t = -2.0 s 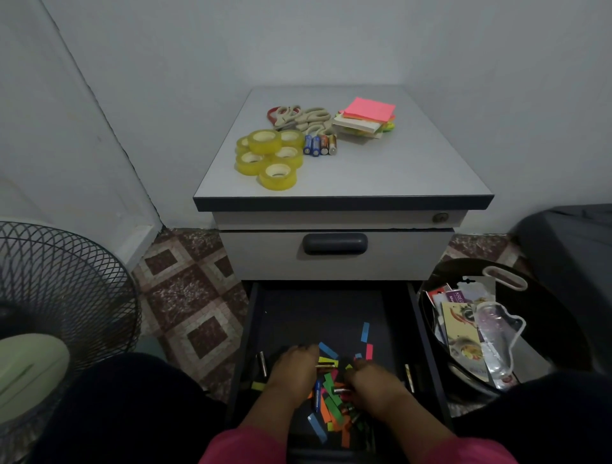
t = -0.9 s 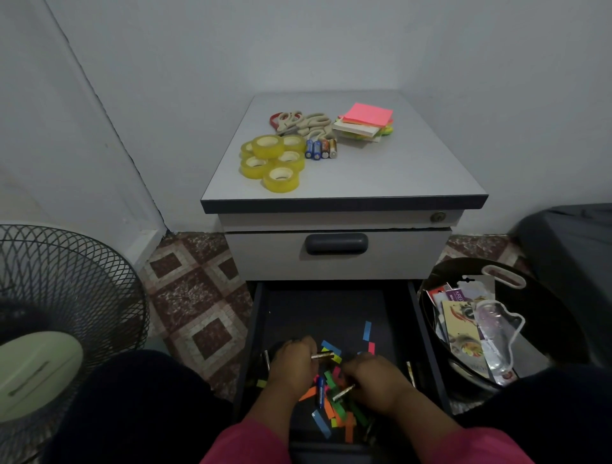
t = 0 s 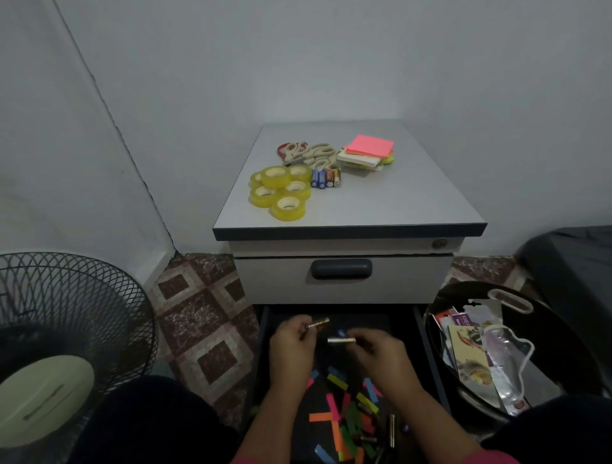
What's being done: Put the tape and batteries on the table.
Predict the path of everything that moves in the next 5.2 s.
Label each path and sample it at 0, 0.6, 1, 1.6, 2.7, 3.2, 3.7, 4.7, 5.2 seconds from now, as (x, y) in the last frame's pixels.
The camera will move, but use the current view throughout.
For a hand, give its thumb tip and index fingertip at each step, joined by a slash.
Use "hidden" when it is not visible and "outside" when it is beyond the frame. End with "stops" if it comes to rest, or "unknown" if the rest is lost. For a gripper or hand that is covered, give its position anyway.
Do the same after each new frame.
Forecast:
pair of orange and gold AA batteries: (318, 323) (321, 252) (324, 199) (318, 192) stops
pair of gold and blue AA batteries: (341, 340) (348, 202) (343, 201) (334, 193) stops
pair of gold and silver batteries: hidden hidden hidden hidden hidden hidden (320, 402) (347, 430) (346, 426)
pair of blue and gold batteries: hidden hidden hidden hidden hidden hidden hidden (405, 401) (381, 409)
left hand: (311, 327)/(315, 323) (315, 215)/(324, 206) (319, 222)/(325, 207) (334, 207)/(333, 204) (293, 391)/(297, 375) (292, 399)/(297, 384) (308, 405)/(312, 397) (337, 427)/(341, 416) (333, 422)/(339, 414)
right hand: (349, 346)/(344, 333) (359, 204)/(356, 208) (345, 208)/(339, 199) (340, 198)/(339, 187) (369, 382)/(373, 387) (393, 424)/(392, 402) (390, 425)/(394, 410) (408, 416)/(413, 401) (379, 419)/(375, 409)

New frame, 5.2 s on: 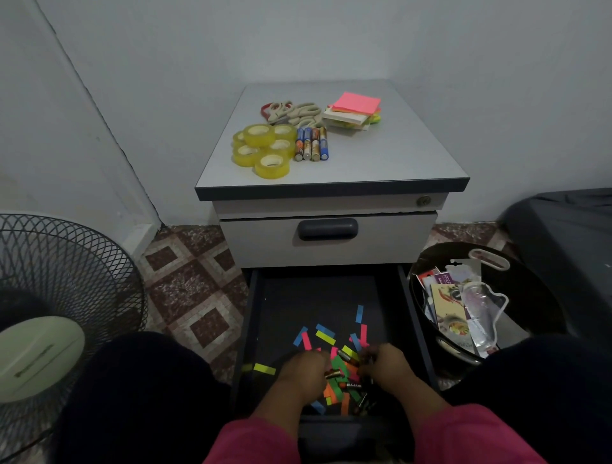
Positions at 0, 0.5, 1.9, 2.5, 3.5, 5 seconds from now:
pair of gold and silver batteries: (334, 374) (337, 368) (327, 248) (330, 164) (334, 146) (336, 148)
pair of blue and gold batteries: (366, 359) (352, 361) (366, 263) (351, 142) (336, 136) (332, 134)
left hand: (321, 372)/(327, 365) (323, 362)/(331, 357) (317, 256)/(322, 238) (327, 171)/(331, 160) (336, 164)/(337, 148) (352, 160)/(342, 164)
right hand: (364, 368)/(360, 360) (368, 363)/(358, 358) (367, 261)/(364, 242) (342, 137)/(348, 128) (351, 143)/(337, 136) (352, 146)/(335, 134)

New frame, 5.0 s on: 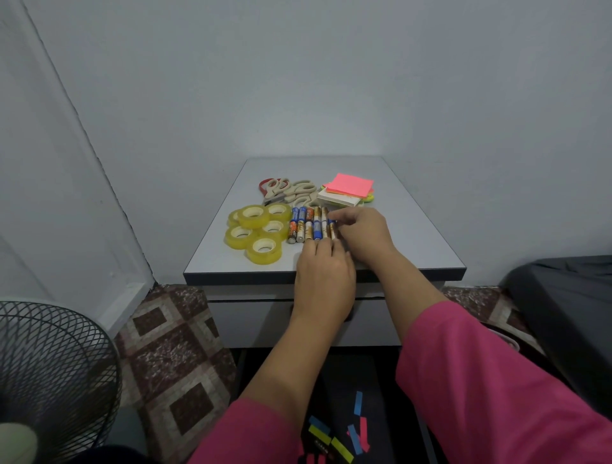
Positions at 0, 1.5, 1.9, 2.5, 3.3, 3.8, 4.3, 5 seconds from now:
pair of black and orange small batteries: hidden hidden hidden hidden outside (328, 433) (326, 452) (325, 453)
left hand: (344, 249)/(335, 248) (316, 377)/(318, 354) outside outside outside (323, 439)/(320, 420) (319, 452)/(322, 435) (315, 454)/(313, 442)
right hand: (346, 228)/(329, 216) (360, 370)/(349, 345) outside outside outside outside outside outside

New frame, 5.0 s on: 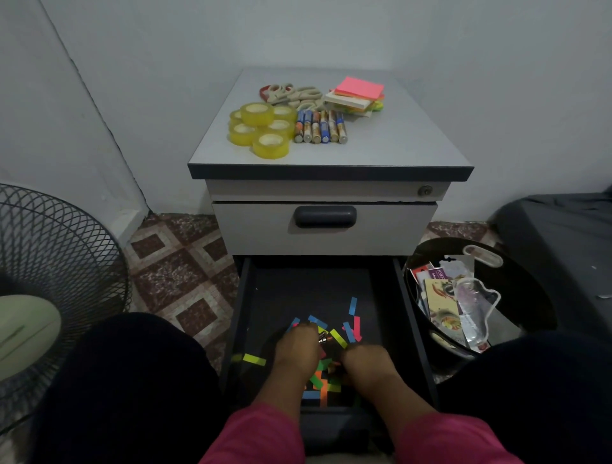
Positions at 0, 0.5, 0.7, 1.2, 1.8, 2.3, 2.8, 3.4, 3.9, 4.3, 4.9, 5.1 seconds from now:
pair of black and orange small batteries: (324, 339) (306, 259) (297, 176) (301, 145) (293, 149) (302, 150) (296, 147) stops
pair of black batteries: (338, 364) (341, 276) (348, 201) (323, 145) (317, 151) (319, 152) (312, 150) stops
left hand: (315, 341)/(313, 333) (306, 265)/(311, 262) (296, 179)/(296, 170) (294, 147)/(292, 150) (291, 160)/(293, 163) (296, 153)/(294, 143) (300, 155)/(298, 156) (298, 147)/(294, 155) (299, 185)/(302, 169) (302, 331)/(300, 315) (309, 390)/(302, 378) (317, 392)/(304, 377)
right hand: (342, 366)/(345, 359) (338, 285)/(335, 277) (341, 210)/(337, 203) (318, 149)/(326, 154) (327, 146)/(327, 133) (335, 155)/(327, 135) (318, 148)/(321, 141) (322, 150)/(316, 147) (338, 176)/(325, 153) (340, 316)/(336, 307) (345, 385)/(348, 370) (341, 376)/(344, 368)

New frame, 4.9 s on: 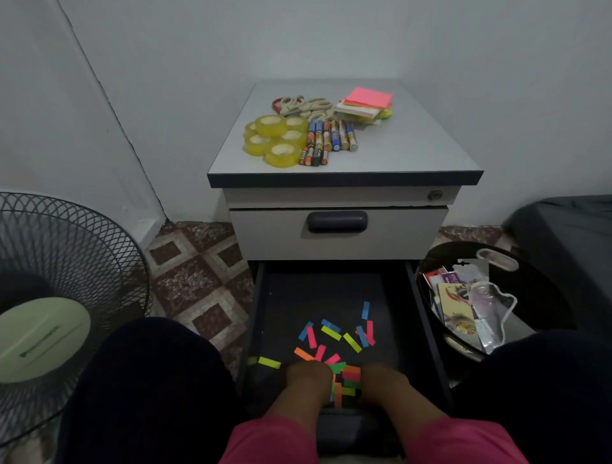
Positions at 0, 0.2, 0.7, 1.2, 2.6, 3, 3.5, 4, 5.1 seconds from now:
pile of colorful sticky flags: (337, 362) (337, 361) (333, 348) (339, 350) (342, 345) (343, 348) (344, 360) (333, 365) (336, 365)
left hand: (323, 393)/(316, 381) (331, 395)/(318, 380) (287, 348)/(274, 331) (304, 341)/(299, 320) (341, 358)/(345, 344) (316, 335)/(324, 301) (339, 349)/(347, 344) (329, 389)/(295, 342) (332, 387)/(309, 340)
right hand: (359, 389)/(361, 374) (355, 380)/(357, 371) (336, 378)/(348, 375) (356, 335)/(369, 321) (339, 355)/(336, 348) (341, 372)/(366, 349) (344, 354)/(350, 340) (346, 378)/(344, 320) (346, 363)/(365, 337)

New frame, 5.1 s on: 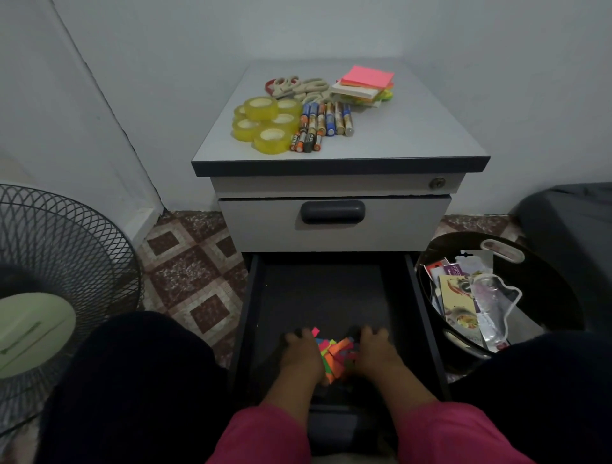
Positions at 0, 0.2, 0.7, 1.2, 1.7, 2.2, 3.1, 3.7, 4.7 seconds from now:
pink sticky flag strip: (315, 332) (323, 331) (324, 334) (323, 328) (324, 286) (342, 209) (377, 163) (397, 137) (389, 141)
small bunch of orange, pink and blue sticky flags: (341, 346) (339, 347) (343, 342) (348, 327) (350, 291) (369, 219) (392, 142) (402, 143) (407, 141)
left hand: (328, 382)/(305, 334) (329, 366)/(317, 336) (326, 360)/(321, 351) (323, 349)/(321, 341) (332, 300)/(329, 297) (356, 225)/(354, 220) (390, 128)/(383, 121) (401, 127)/(403, 125) (334, 372)/(325, 323)
right hand: (343, 357)/(362, 331) (331, 365)/(343, 334) (342, 352)/(345, 354) (344, 339)/(352, 341) (356, 305)/(355, 301) (372, 229)/(368, 225) (412, 128)/(416, 116) (418, 120)/(412, 112) (357, 375)/(356, 329)

